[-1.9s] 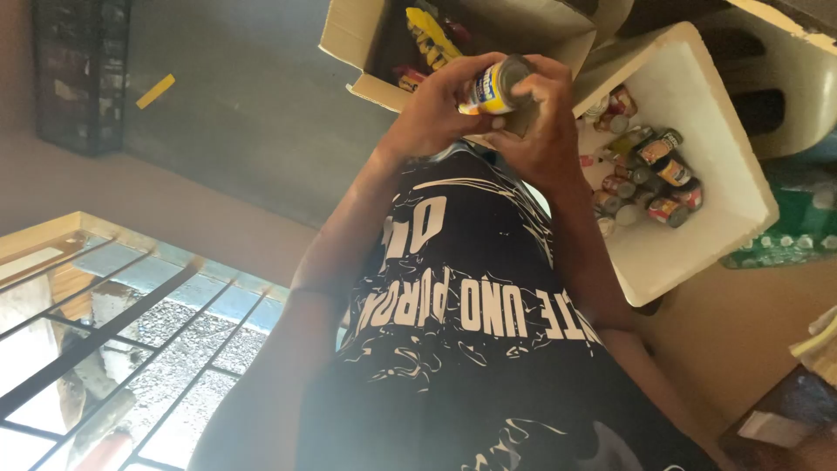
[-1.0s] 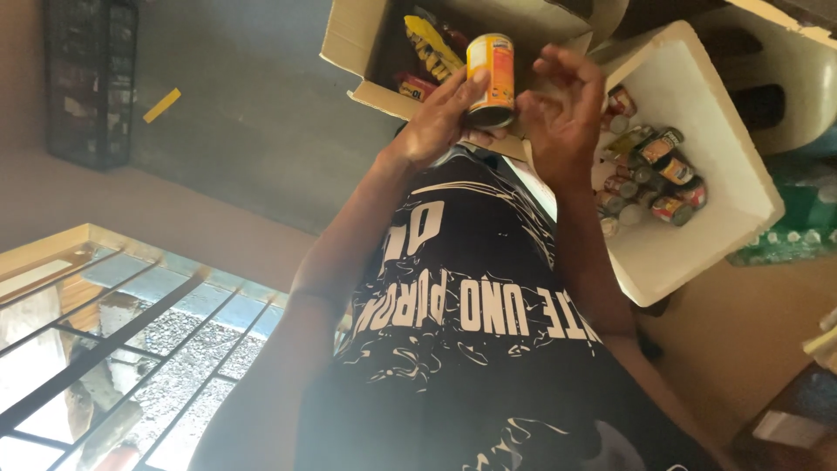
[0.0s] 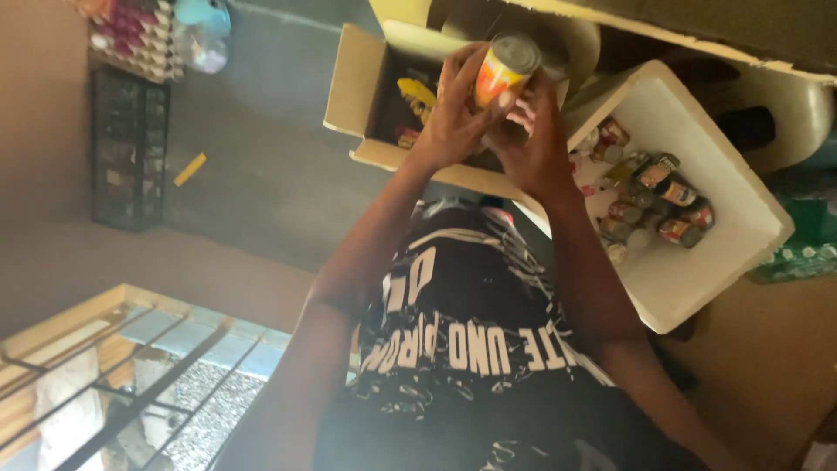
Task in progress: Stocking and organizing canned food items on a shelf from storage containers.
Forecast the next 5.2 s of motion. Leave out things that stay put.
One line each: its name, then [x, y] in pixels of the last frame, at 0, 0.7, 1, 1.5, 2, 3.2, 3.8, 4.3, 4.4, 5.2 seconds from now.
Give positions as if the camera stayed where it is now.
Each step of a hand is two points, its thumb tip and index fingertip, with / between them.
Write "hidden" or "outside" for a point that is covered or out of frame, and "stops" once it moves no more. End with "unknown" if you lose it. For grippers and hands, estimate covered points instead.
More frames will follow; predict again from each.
yellow and orange can: [505, 72] outside outside outside outside outside outside outside stops
left hand: [509, 98]/[495, 46] outside outside outside outside outside outside [555, 40]/[541, 1] [558, 80]/[550, 58] [648, 176]/[641, 167]
right hand: [479, 129]/[523, 63] outside outside outside outside outside outside [574, 55]/[591, 39] [571, 85]/[587, 70] [662, 196]/[679, 198]

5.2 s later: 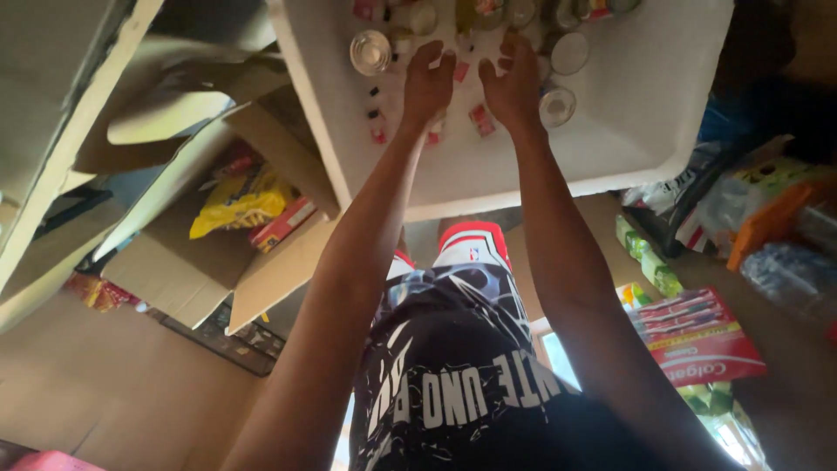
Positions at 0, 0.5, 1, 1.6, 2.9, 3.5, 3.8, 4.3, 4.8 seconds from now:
green Fresca tuna can: [488, 7] [478, 7] [413, 155] [275, 360] [202, 425] [207, 415] [197, 421] [208, 414] [205, 409]
left hand: [449, 52]/[441, 41] [461, 58]/[451, 56] [417, 175]/[413, 156] [290, 391]/[248, 375] [230, 442]/[206, 398] [200, 422]/[242, 396] [190, 418]/[231, 388] [214, 424]/[208, 383] [190, 420]/[214, 376]
right hand: [482, 62]/[505, 37] [480, 25]/[501, 1] [443, 181]/[442, 161] [284, 342]/[278, 322] [200, 447]/[174, 438] [195, 448]/[173, 419] outside/[148, 440] [237, 444]/[156, 434] [234, 435]/[148, 441]

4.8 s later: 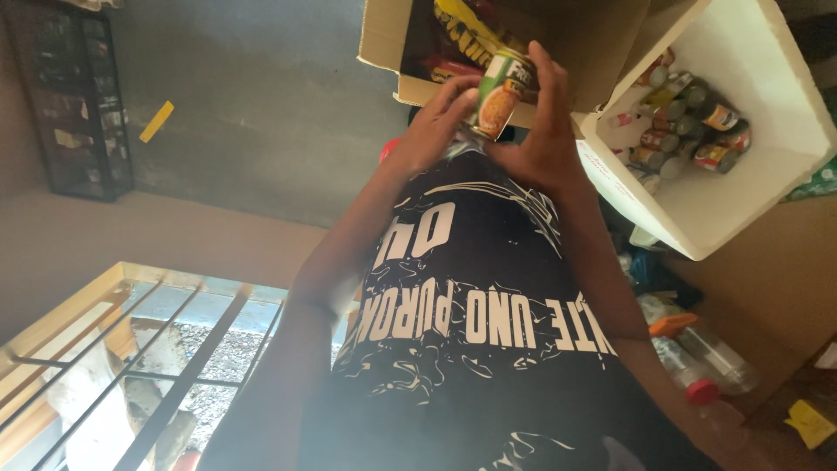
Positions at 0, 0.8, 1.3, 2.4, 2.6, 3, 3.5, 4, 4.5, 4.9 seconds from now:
green Fresca tuna can: [500, 96] [493, 100] [495, 97] [496, 97] [496, 102] [496, 108] [526, 103] [554, 98] [561, 101] [577, 106]
left hand: [464, 90]/[484, 87] [491, 137]/[499, 87] [487, 112]/[484, 74] [477, 92]/[489, 77] [494, 105]/[495, 93] [479, 100]/[502, 112] [515, 123]/[515, 98] [519, 114]/[551, 123] [552, 130]/[543, 97] [569, 141]/[563, 94]
right hand: [472, 147]/[535, 51] [473, 147]/[521, 66] [475, 144]/[535, 55] [479, 142]/[527, 56] [474, 146]/[526, 62] [474, 151]/[522, 67] [495, 147]/[565, 63] [520, 153]/[597, 61] [535, 141]/[620, 62] [541, 148]/[635, 66]

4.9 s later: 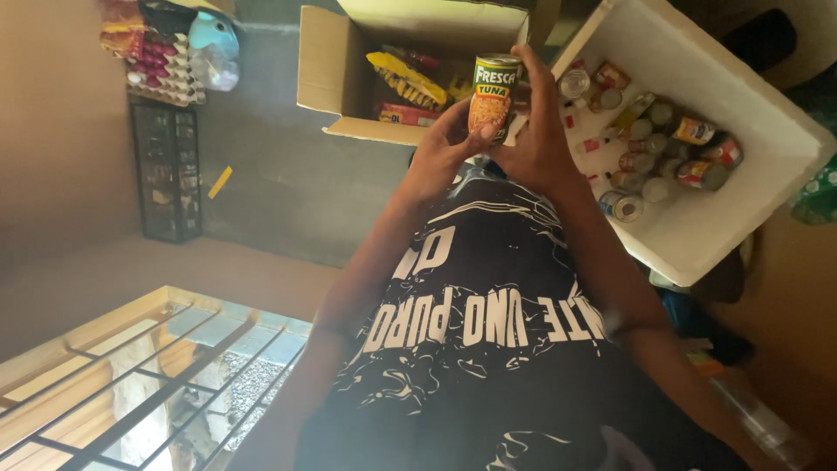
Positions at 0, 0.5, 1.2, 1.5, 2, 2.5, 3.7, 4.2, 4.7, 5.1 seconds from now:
green Fresca tuna can: [492, 99] [496, 103] [502, 108] [506, 107] [510, 108] [506, 109] outside hidden hidden hidden
left hand: [486, 129]/[487, 95] [482, 125]/[501, 105] [473, 128]/[500, 133] [476, 125]/[501, 135] [478, 128]/[503, 139] [482, 124]/[496, 121] outside outside outside outside
right hand: [469, 141]/[526, 55] [482, 156]/[534, 55] [487, 159]/[533, 73] [491, 156]/[537, 72] [493, 159]/[540, 73] [483, 154]/[537, 70] outside unknown

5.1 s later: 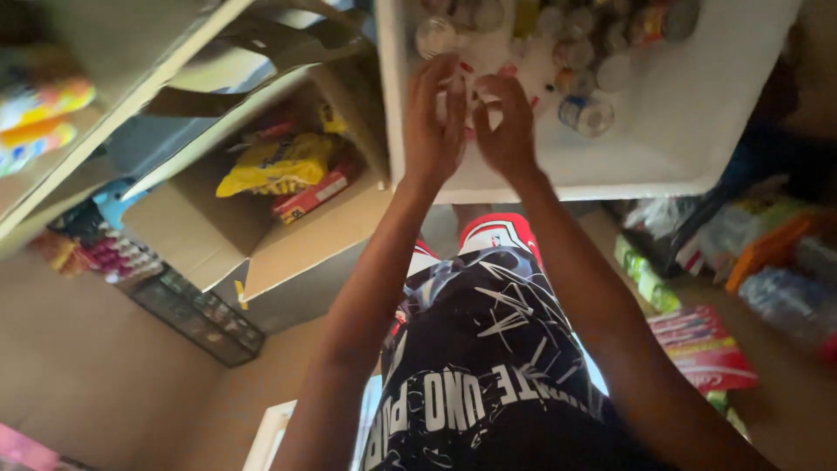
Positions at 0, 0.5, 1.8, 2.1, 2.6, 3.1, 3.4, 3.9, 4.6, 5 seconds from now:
red Lucky 7 carne norte can: hidden hidden [506, 148] [473, 205] [413, 228] [397, 238] [399, 241] [403, 237] [402, 245] [402, 245]
left hand: [451, 82]/[445, 55] [552, 30]/[553, 3] [501, 166]/[496, 139] [494, 311]/[483, 244] [398, 330]/[392, 291] [377, 345]/[373, 304] [383, 345]/[368, 314] [388, 343]/[374, 319] [415, 381]/[377, 324] [419, 379]/[378, 333]
right hand: [480, 102]/[482, 78] [575, 31]/[591, 8] [567, 162]/[547, 147] [535, 229]/[500, 221] [458, 314]/[437, 279] [430, 320]/[415, 283] [420, 340]/[408, 294] [425, 320]/[418, 276] [429, 322]/[415, 289] [430, 323]/[414, 284]

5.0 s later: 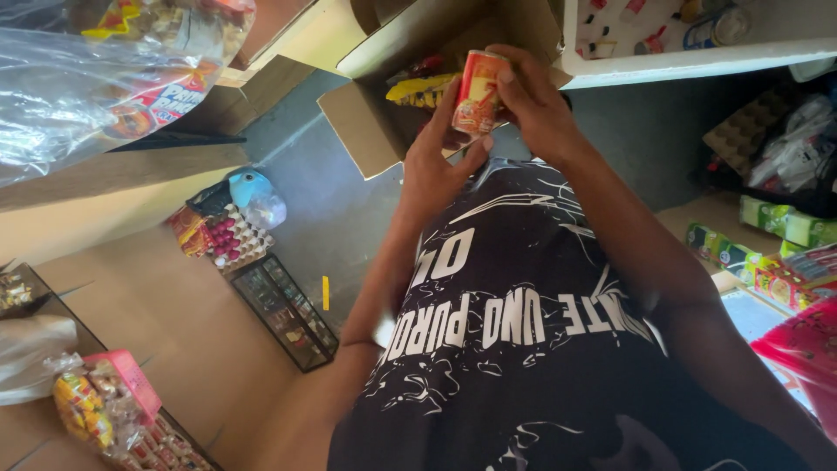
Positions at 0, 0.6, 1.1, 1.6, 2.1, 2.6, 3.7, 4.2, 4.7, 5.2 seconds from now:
red Lucky 7 carne norte can: [480, 94] [495, 95] [483, 96] [471, 115] [468, 96] [473, 119] [487, 114] [498, 113] [491, 121] [493, 118]
left hand: [490, 144]/[454, 77] [490, 142]/[461, 84] [469, 139]/[459, 83] [469, 121]/[443, 72] [447, 109]/[445, 75] [447, 106]/[466, 100] [506, 149]/[451, 82] [514, 164]/[447, 88] [495, 157]/[456, 79] [513, 163]/[464, 84]
right hand: [505, 75]/[491, 52] [529, 65]/[503, 63] [483, 102]/[491, 65] [464, 143]/[462, 88] [466, 133]/[480, 83] [485, 153]/[490, 82] [519, 124]/[496, 91] [532, 107]/[491, 123] [509, 131]/[497, 110] [533, 106]/[492, 131]

